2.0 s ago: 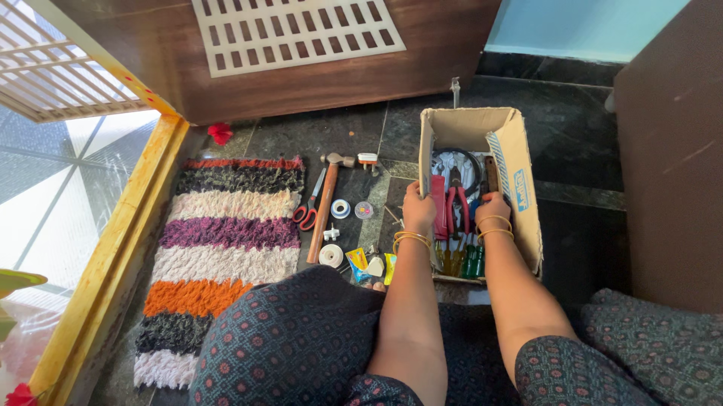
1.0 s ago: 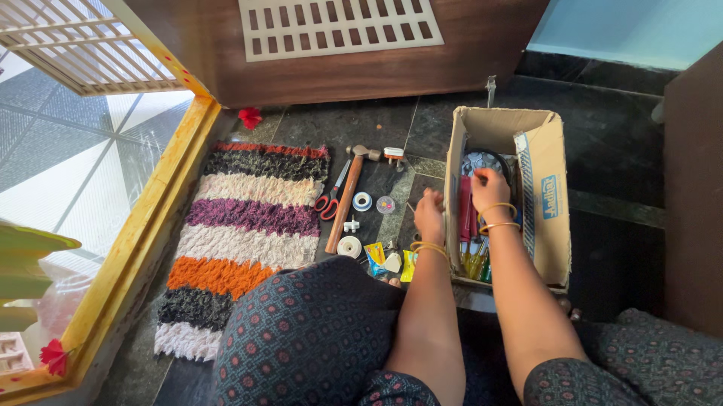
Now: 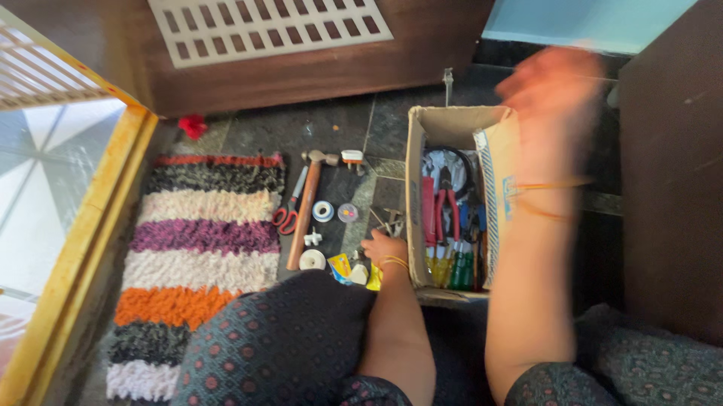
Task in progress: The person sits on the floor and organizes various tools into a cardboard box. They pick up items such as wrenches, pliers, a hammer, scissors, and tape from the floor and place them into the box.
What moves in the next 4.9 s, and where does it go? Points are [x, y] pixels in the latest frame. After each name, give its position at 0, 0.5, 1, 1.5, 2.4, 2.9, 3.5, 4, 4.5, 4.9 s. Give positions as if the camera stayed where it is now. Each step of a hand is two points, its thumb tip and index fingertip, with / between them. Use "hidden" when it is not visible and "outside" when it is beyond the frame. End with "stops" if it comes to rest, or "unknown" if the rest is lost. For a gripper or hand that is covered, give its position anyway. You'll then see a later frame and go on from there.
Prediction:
bunch of long nails and bolts: [387, 222] [387, 226] [392, 240] [379, 240] [387, 140] [479, 108] [478, 111] [475, 113] [493, 116] [498, 117]
left hand: [391, 236]/[377, 232] [383, 232]/[371, 236] [410, 247]/[382, 247] [386, 247]/[377, 247] [392, 154]/[391, 146] [454, 123]/[458, 112] [458, 120]/[465, 117] [458, 129]/[459, 98] [471, 155]/[474, 113] [468, 145]/[466, 115]
right hand: [501, 110]/[523, 81] [385, 203]/[396, 193] [362, 230]/[370, 227] [365, 228]/[370, 230] [553, 119]/[533, 110] [490, 112]/[477, 99] [479, 123]/[482, 102] [473, 123]/[482, 105] [488, 121]/[497, 103] [490, 120]/[501, 102]

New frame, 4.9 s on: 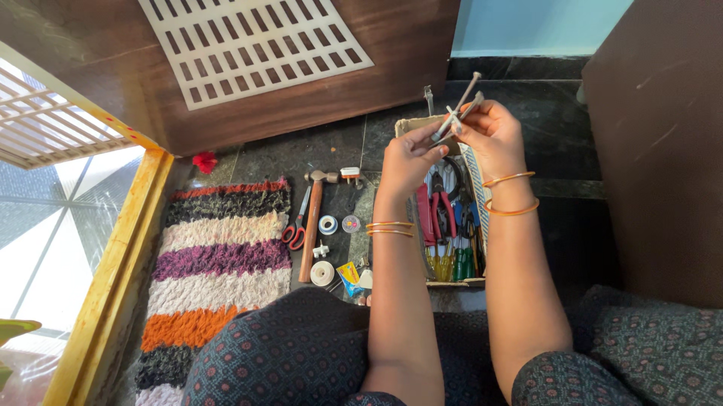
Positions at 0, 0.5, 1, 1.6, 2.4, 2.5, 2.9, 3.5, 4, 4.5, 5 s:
bunch of long nails and bolts: [454, 118] [478, 123] [451, 186] [446, 204] [462, 176] [461, 174] [458, 180] hidden hidden hidden hidden
small silver wrench: hidden hidden hidden hidden hidden hidden hidden [404, 246] [404, 246] [394, 244] [363, 201]
left hand: [444, 149]/[440, 124] [405, 145]/[399, 138] [411, 205]/[403, 204] [411, 204]/[403, 204] [412, 213]/[406, 209] [414, 214]/[406, 209] [412, 214]/[404, 210] [396, 263]/[393, 262] [403, 263]/[390, 262] [400, 259]/[385, 261] [375, 206]/[376, 212]
right hand: [457, 125]/[464, 109] [477, 139]/[481, 121] [447, 198]/[453, 188] [443, 214]/[453, 205] [455, 190]/[461, 184] [454, 188]/[460, 182] [461, 188]/[460, 183] [443, 196]/[445, 199] [440, 197]/[442, 201] [446, 200]/[446, 199] [453, 194]/[453, 194]

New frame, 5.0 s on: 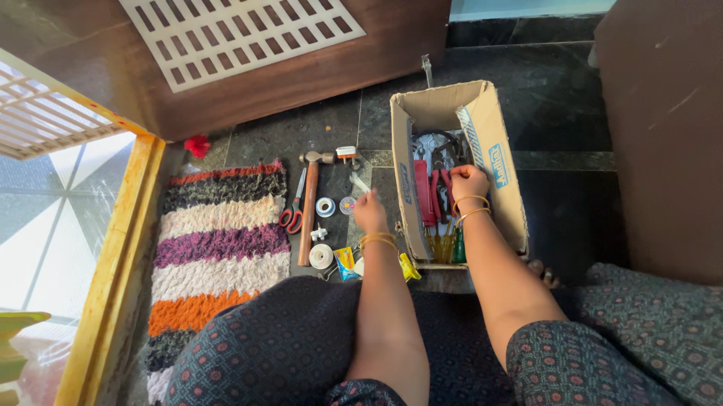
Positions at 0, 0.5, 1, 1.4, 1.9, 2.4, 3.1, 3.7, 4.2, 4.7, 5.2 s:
small silver wrench: [360, 184] [420, 144] [455, 147] [436, 163] [436, 159] hidden hidden hidden hidden hidden hidden
small metal bit: hidden hidden hidden hidden hidden hidden hidden hidden hidden [380, 142] [445, 152]
left hand: [373, 189]/[375, 194] [420, 164]/[418, 157] [397, 166]/[390, 164] [409, 166]/[402, 170] [412, 167]/[402, 171] [411, 167]/[402, 170] [400, 220]/[392, 219] [402, 239]/[395, 231] [394, 237]/[389, 238] [382, 153]/[380, 143] [402, 163]/[389, 156]
right hand: [454, 172]/[454, 172] [426, 144]/[421, 147] [453, 150]/[455, 145] [442, 164]/[438, 157] [440, 166]/[439, 155] [440, 170]/[440, 164] [440, 173]/[440, 171] [455, 163]/[451, 159] [453, 168]/[449, 165] [432, 143]/[428, 140] [446, 145]/[448, 142]

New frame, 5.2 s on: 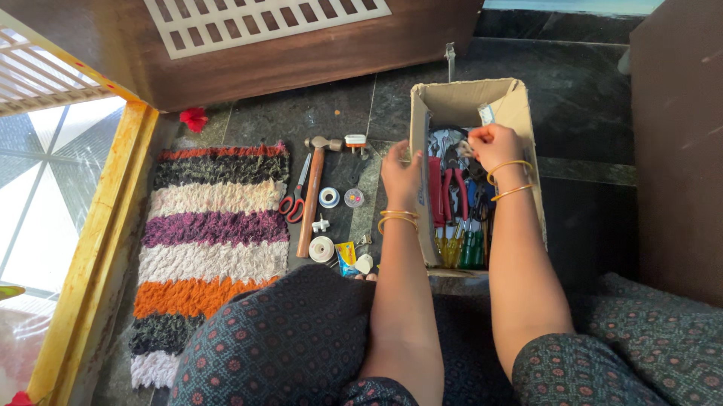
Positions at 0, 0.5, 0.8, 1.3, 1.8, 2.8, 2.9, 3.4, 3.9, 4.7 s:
yellow-green packet: hidden [382, 267] [382, 267] [382, 267] [382, 267] [382, 267] [382, 267] [424, 278] [405, 254] [427, 130]
left hand: [420, 155]/[407, 145] [424, 165]/[415, 157] [424, 164]/[414, 158] [425, 164]/[413, 159] [430, 166]/[418, 160] [383, 230]/[375, 225] [402, 232]/[395, 227] [415, 256]/[403, 249] [399, 240]/[394, 236] [400, 130]/[401, 120]
right hand: [468, 139]/[469, 136] [460, 193]/[459, 186] [458, 191]/[455, 186] [455, 191]/[454, 187] [437, 161]/[437, 158] [432, 157]/[433, 155] [432, 157]/[434, 154] [431, 159]/[430, 156] [426, 162]/[426, 158] [430, 122]/[428, 115]

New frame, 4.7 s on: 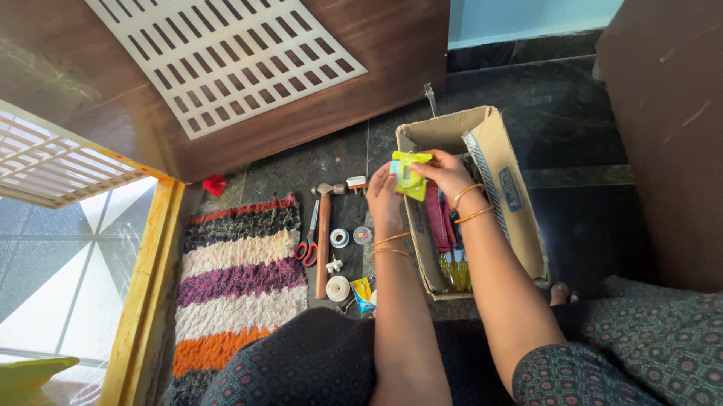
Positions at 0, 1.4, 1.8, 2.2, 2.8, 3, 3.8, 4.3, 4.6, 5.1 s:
yellow-green packet: [410, 175] [427, 175] stops
red-handled scissors: [310, 239] [310, 239] [310, 239] [310, 239] [310, 239] [310, 239] [310, 239] [319, 236] [326, 248] [303, 229]
left hand: [392, 175]/[392, 165] [423, 203]/[414, 197] [422, 208]/[416, 198] [425, 211]/[415, 198] [427, 216]/[416, 198] [418, 217]/[408, 205] [343, 189]/[338, 192] [328, 242]/[317, 239] [326, 249]/[315, 248] [312, 230]/[300, 233]
right hand: [416, 164]/[414, 158] [442, 174]/[441, 171] [403, 192]/[405, 181] [404, 189]/[407, 180] [403, 186]/[404, 178] [401, 187]/[402, 180] [410, 181]/[409, 176] [409, 179]/[409, 174] [412, 180]/[412, 175] [424, 173]/[422, 171]

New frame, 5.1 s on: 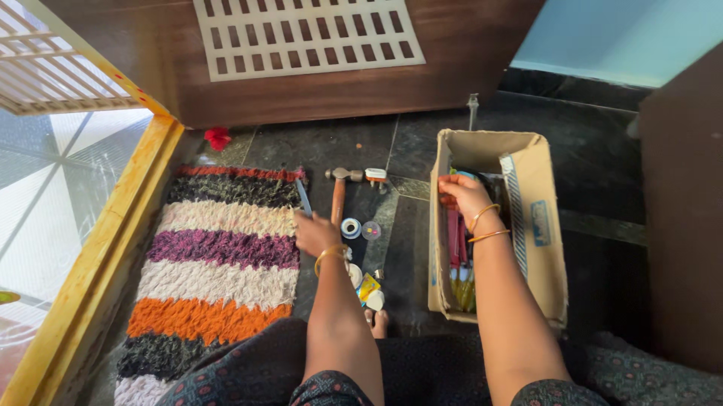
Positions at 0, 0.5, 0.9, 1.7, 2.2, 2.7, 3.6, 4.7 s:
cardboard box: [497, 226] [492, 267] [492, 267] [487, 227] [488, 230] [490, 230] [492, 228] [500, 226]
red-handled scissors: [307, 210] [486, 152] [506, 201] [491, 211] [491, 219] [495, 218] [494, 218] [502, 241]
left hand: [317, 212]/[303, 213] [484, 139]/[480, 118] [499, 163]/[504, 147] [433, 210]/[426, 203] [436, 212]/[429, 204] [435, 212]/[429, 202] [435, 208]/[429, 202] [416, 257]/[401, 249]
right hand: [445, 185]/[443, 182] [637, 155]/[593, 157] [490, 199]/[484, 188] [487, 236]/[489, 212] [491, 234]/[493, 218] [478, 242]/[499, 220] [474, 240]/[496, 216] [424, 215]/[443, 183]

